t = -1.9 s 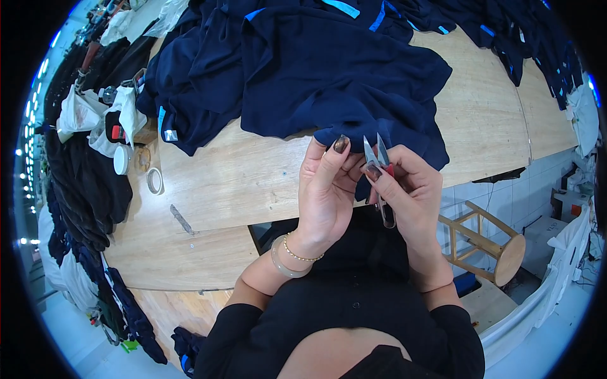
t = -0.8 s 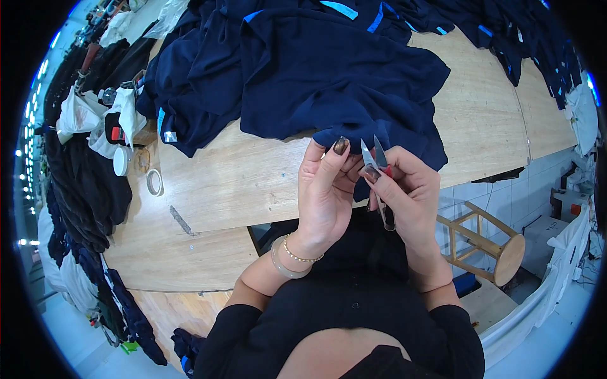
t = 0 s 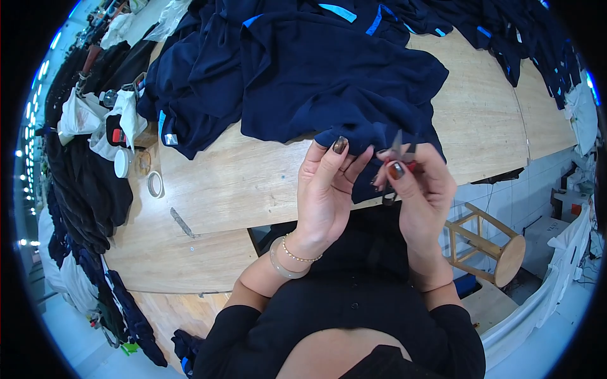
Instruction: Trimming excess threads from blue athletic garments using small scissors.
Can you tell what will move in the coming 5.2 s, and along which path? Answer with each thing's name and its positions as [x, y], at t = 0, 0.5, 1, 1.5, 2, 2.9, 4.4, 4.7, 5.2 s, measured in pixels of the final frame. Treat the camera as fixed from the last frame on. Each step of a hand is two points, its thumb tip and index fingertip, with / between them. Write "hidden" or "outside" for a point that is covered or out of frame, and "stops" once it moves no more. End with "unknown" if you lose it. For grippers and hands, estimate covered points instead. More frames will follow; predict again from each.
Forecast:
red-handled thread snips: [396, 169] [376, 180] [378, 178] [380, 174] [379, 181] [389, 169] [399, 165] [404, 160] [400, 149]
right hand: [388, 167]/[385, 154] [367, 176]/[366, 179] [368, 174]/[367, 178] [368, 173]/[367, 170] [370, 180]/[368, 180] [378, 171]/[374, 163] [404, 164]/[392, 151] [406, 165]/[400, 143] [388, 158]/[406, 137]

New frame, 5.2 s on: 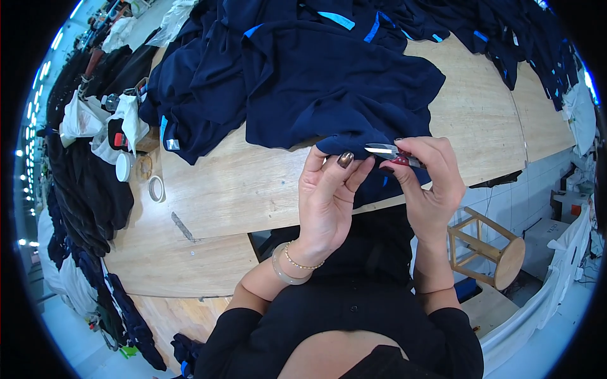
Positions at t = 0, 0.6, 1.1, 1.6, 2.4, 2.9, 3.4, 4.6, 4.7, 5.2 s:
red-handled thread snips: [396, 154] [427, 138] [458, 134] [419, 157] [399, 134] [405, 138] [424, 143] [401, 137] [400, 137] [405, 127]
left hand: [341, 161]/[339, 140] [336, 159]/[335, 140] [337, 158]/[338, 143] [336, 152]/[339, 143] [329, 140]/[333, 136] [328, 143]/[332, 133] [361, 149]/[355, 127] [342, 142]/[357, 136] stops
right hand: [386, 164]/[402, 142] [399, 150]/[420, 118] [427, 118]/[424, 119] [403, 156]/[406, 140] [387, 145]/[401, 126] [372, 159]/[396, 122] [395, 142]/[395, 148] [396, 146]/[401, 126] [394, 146]/[400, 126] [385, 144]/[391, 116]

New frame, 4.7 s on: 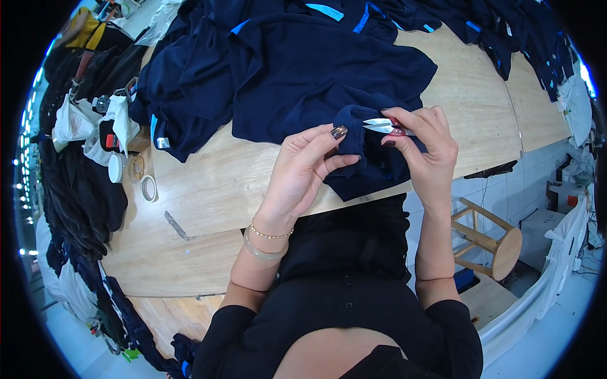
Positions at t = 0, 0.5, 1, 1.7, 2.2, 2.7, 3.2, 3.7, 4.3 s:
red-handled thread snips: [391, 127] [395, 116] [415, 128] [391, 129] [381, 132] [420, 124] [436, 137] [459, 137] [438, 125]
navy shorts with blue stripes: [334, 89] [335, 89] [334, 89] [335, 88] [335, 89] [331, 96] [335, 103] [340, 103] [333, 98]
left hand: [331, 133]/[347, 127] [331, 133]/[347, 128] [327, 124]/[335, 120] [330, 123]/[339, 120] [330, 125]/[341, 124] [256, 111]/[269, 104] [245, 119]/[255, 113] [236, 118]/[244, 112] [266, 112]/[275, 100]
right hand: [385, 136]/[390, 115] [375, 134]/[381, 105] [386, 124]/[387, 113] [379, 140]/[385, 120] [374, 148]/[378, 121] [388, 130]/[408, 128] [418, 142]/[418, 139] [450, 132]/[447, 111] [427, 124]/[429, 108]

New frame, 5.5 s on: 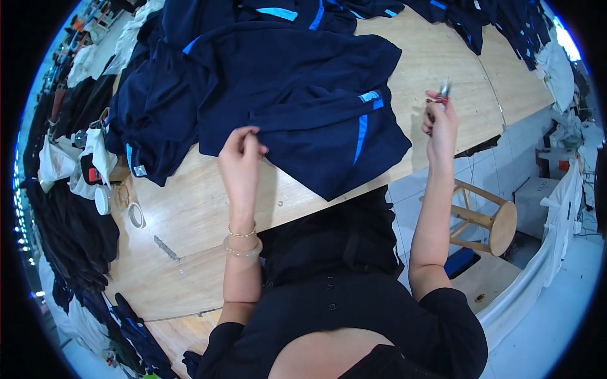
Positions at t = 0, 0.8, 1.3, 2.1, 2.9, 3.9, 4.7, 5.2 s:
red-handled thread snips: [443, 96] [372, 97] [414, 127] [385, 149] [409, 115] [451, 118] [545, 214] [514, 221]
navy shorts with blue stripes: [303, 99] [300, 101] [305, 104] [302, 101] [302, 101] [283, 119] [320, 248] [339, 218]
left hand: [259, 131]/[264, 125] [322, 120]/[334, 127] [318, 155]/[312, 156] [319, 126]/[327, 122] [303, 141]/[282, 119] [177, 158]/[184, 148] [147, 332]/[153, 323] [160, 276]/[168, 274]
right hand: [429, 102]/[427, 95] [377, 104]/[357, 100] [411, 132]/[402, 128] [378, 153]/[386, 143] [401, 126]/[404, 113] [440, 117]/[439, 115] [510, 204]/[507, 203] [493, 229]/[488, 222]

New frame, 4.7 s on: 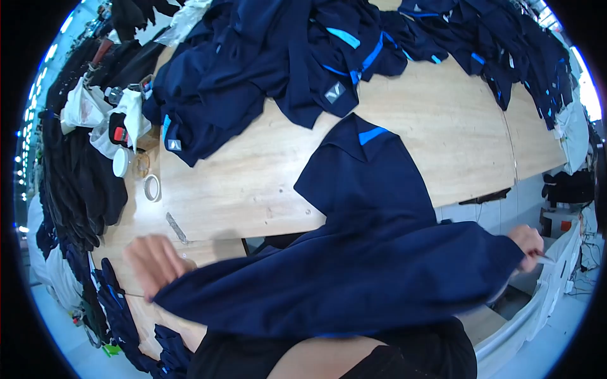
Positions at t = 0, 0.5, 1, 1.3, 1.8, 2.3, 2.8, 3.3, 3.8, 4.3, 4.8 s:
red-handled thread snips: [539, 256] [512, 259] hidden hidden [413, 128] [413, 139] [426, 136] [385, 92] [486, 40] hidden [493, 10]
navy shorts with blue stripes: [356, 251] [369, 231] [527, 90] hidden [504, 24] stops
navy shorts with blue stripes: [294, 62] [294, 62] [294, 62] [294, 62] [294, 62] [311, 63] [357, 164] [366, 170] [410, 129] [300, 145] [328, 114]
left hand: [146, 303]/[155, 296] [181, 250]/[188, 251] [240, 141]/[250, 144] [260, 139]/[269, 142] [284, 103]/[277, 96] [365, 159]/[350, 161] [319, 181]/[310, 181] [344, 123]/[343, 108] [366, 31]/[362, 37] [227, 4]/[217, 17] outside
right hand: [510, 245]/[507, 244] [493, 264]/[489, 258] unknown

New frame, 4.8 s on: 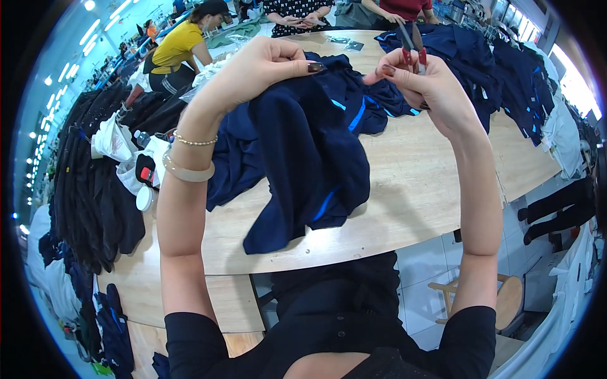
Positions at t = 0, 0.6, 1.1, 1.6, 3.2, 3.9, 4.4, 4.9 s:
red-handled thread snips: [415, 57] [476, 82] [477, 84] [368, 143] [375, 198] stops
navy shorts with blue stripes: [303, 156] [344, 155] [350, 159] [352, 202] [344, 170] [341, 165] [343, 164] [346, 162]
left hand: [316, 67]/[300, 78] [295, 109]/[298, 112] [276, 153]/[285, 140] [335, 242]/[338, 238] [339, 206]/[339, 197] [342, 208]/[343, 197] unknown
right hand: [382, 74]/[372, 70] [451, 76]/[443, 74] [455, 86]/[451, 86] [364, 149]/[362, 149] [365, 204]/[375, 194] stops

